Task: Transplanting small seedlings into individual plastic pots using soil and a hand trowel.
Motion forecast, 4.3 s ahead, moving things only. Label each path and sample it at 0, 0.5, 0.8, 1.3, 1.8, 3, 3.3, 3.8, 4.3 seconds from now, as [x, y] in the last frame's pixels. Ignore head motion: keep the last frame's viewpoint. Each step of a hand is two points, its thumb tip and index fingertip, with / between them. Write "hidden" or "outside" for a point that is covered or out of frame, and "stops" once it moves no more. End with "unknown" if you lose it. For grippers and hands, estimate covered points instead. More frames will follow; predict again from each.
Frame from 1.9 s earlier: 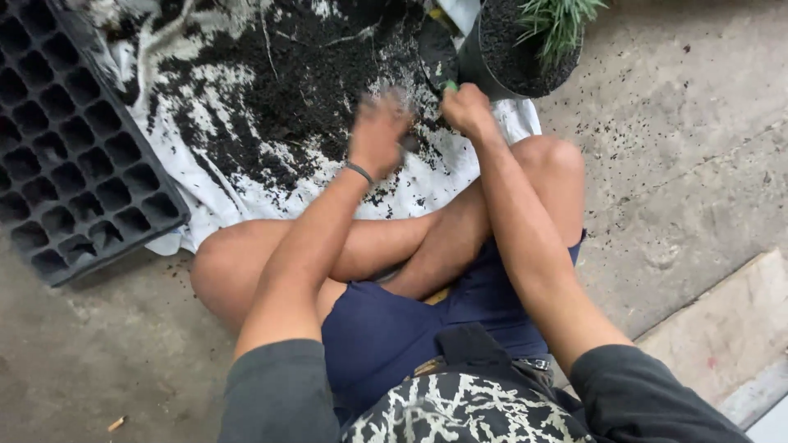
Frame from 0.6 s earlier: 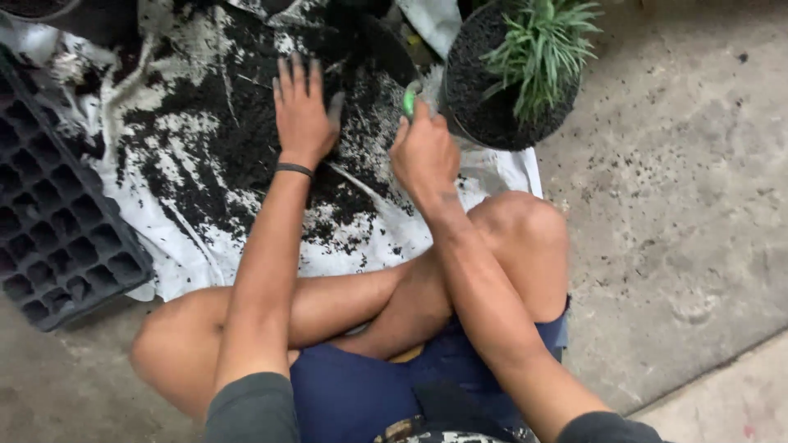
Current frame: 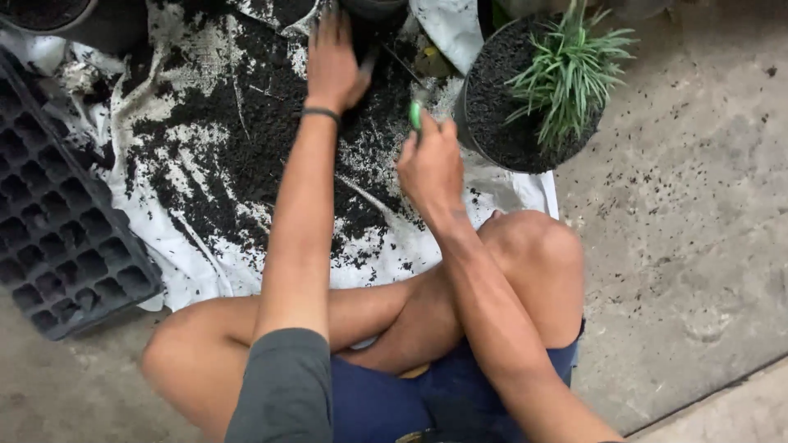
hand trowel with green and black handle: [416, 91] [382, 82] [379, 104] [377, 100] [385, 148] [334, 142] [342, 142] [355, 143] [358, 138]
left hand: [369, 53]/[342, 19] [320, 89]/[298, 61] [319, 105]/[302, 93] [300, 98]/[282, 79] [266, 148]/[220, 154] [264, 157]/[252, 148] [262, 163]/[247, 163] [268, 170]/[239, 161] [259, 126]/[237, 107]
right hand: [413, 139]/[417, 112] [386, 131]/[385, 97] [385, 145]/[382, 121] [390, 134]/[393, 110] [389, 181]/[390, 167] [354, 176]/[352, 164] [355, 171]/[359, 155] [367, 177]/[364, 163] [369, 175]/[368, 163]

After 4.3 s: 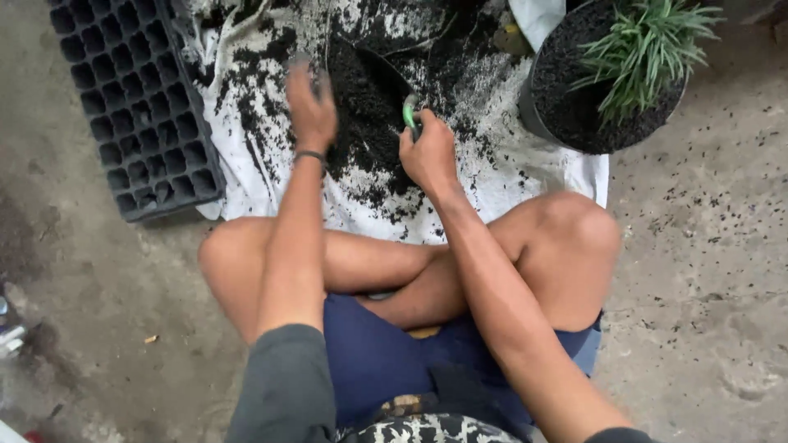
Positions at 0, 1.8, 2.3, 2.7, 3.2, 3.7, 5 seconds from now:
hand trowel with green and black handle: [405, 97] hidden [400, 103] [404, 87] [419, 102] [450, 106] [433, 92]
left hand: [320, 76]/[305, 57] [366, 108]/[328, 93] [363, 94]/[330, 68] [359, 79]/[344, 65] [371, 113]/[342, 89] unknown
right hand: [408, 135]/[410, 125] [438, 117]/[451, 130] [417, 135]/[416, 122] [416, 125]/[412, 116] [418, 131]/[430, 116] [449, 131]/[462, 115] [436, 125]/[447, 110]

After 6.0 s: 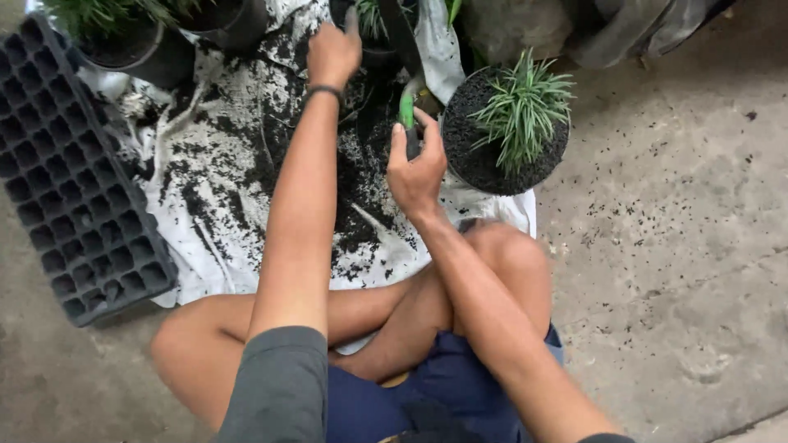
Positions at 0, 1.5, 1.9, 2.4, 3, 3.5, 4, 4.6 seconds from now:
hand trowel with green and black handle: [410, 81] [351, 171] [323, 194] [307, 186] [289, 147] [295, 132] [302, 127] [381, 80]
small black pot with seedling: [374, 28] [321, 76] stops
left hand: [353, 20]/[332, 33] [309, 171]/[266, 160] [303, 160]/[272, 147] [283, 149]/[264, 126] [239, 122]/[219, 102] [295, 80]/[270, 53] [237, 80]/[219, 63] [372, 94]/[325, 76]
right hand: [399, 130]/[409, 111] [360, 199]/[363, 192] [336, 207]/[337, 206] [334, 191]/[330, 192] [328, 156]/[323, 156] [332, 129]/[329, 142] [346, 134]/[334, 141] [402, 119]/[396, 112]

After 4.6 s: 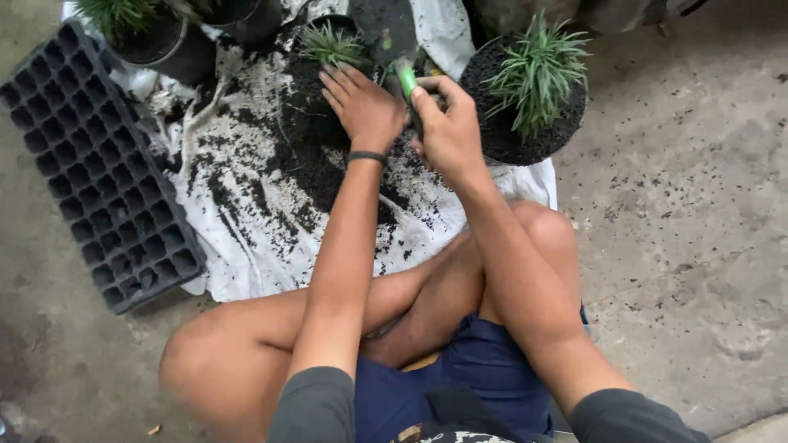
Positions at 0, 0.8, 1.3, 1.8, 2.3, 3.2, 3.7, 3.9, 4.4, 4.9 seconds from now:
hand trowel with green and black handle: [398, 59] [396, 62] [308, 131] [343, 149] [344, 170] [357, 157] [395, 116] [389, 84] [393, 109] [375, 84]
left hand: [386, 85]/[341, 69] [375, 108]/[338, 81] [285, 178]/[263, 175] [310, 157]/[285, 146] [349, 193]/[278, 149] [338, 172]/[276, 144] [314, 153]/[274, 137] stops
right hand: [418, 96]/[412, 90] [411, 91]/[404, 82] [329, 167]/[324, 147] [358, 184]/[362, 171] [363, 198]/[360, 180] [364, 192]/[364, 178] [398, 154]/[404, 133] [389, 116]/[395, 92] [397, 140]/[398, 118] [384, 117]/[384, 92]

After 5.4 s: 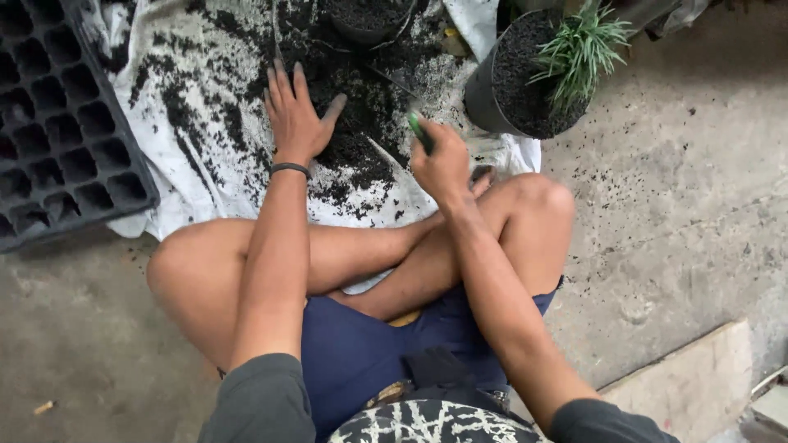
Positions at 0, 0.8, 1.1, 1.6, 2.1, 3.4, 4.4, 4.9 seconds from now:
hand trowel with green and black handle: [410, 103] [396, 77] [403, 81] [406, 78] [366, 114] [359, 136] [414, 124] [414, 124]
left hand: [343, 95]/[297, 65] [340, 51]/[322, 13] [354, 51]/[329, 18] [324, 86]/[295, 72] [297, 90]/[276, 75] [360, 120]/[327, 82] [356, 71]/[351, 70] [351, 22]/[339, 13]
right hand: [420, 141]/[419, 117] [409, 115]/[409, 88] [418, 114]/[419, 89] [417, 111]/[420, 92] [400, 138]/[389, 115] [376, 163]/[372, 156] [395, 80]/[358, 76] [400, 21]/[385, 39]

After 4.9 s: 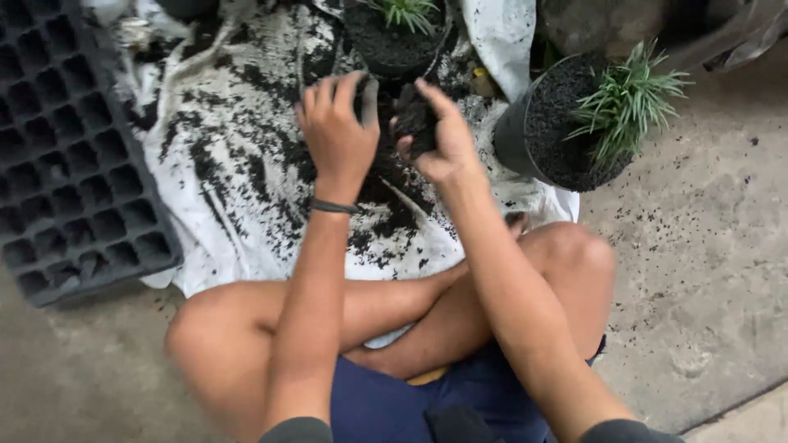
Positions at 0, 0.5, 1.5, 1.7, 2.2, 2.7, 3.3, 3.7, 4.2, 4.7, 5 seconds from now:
left hand: [374, 86]/[361, 77] [406, 7]/outside [407, 64]/[405, 42] [400, 57]/[392, 39] [436, 72]/[387, 20] [434, 14]/[397, 15] [409, 52]/[376, 20] [400, 29]/[390, 35] [381, 29]/[392, 30] [253, 30]/outside [415, 140]/[409, 125]
right hand: [424, 82]/[409, 98] [497, 44]/[484, 53] outside outside [446, 29]/outside [439, 19]/[416, 4] [441, 54]/[432, 22] [434, 40]/[426, 37] [443, 6]/outside [555, 20]/[557, 10] [479, 116]/[474, 112]

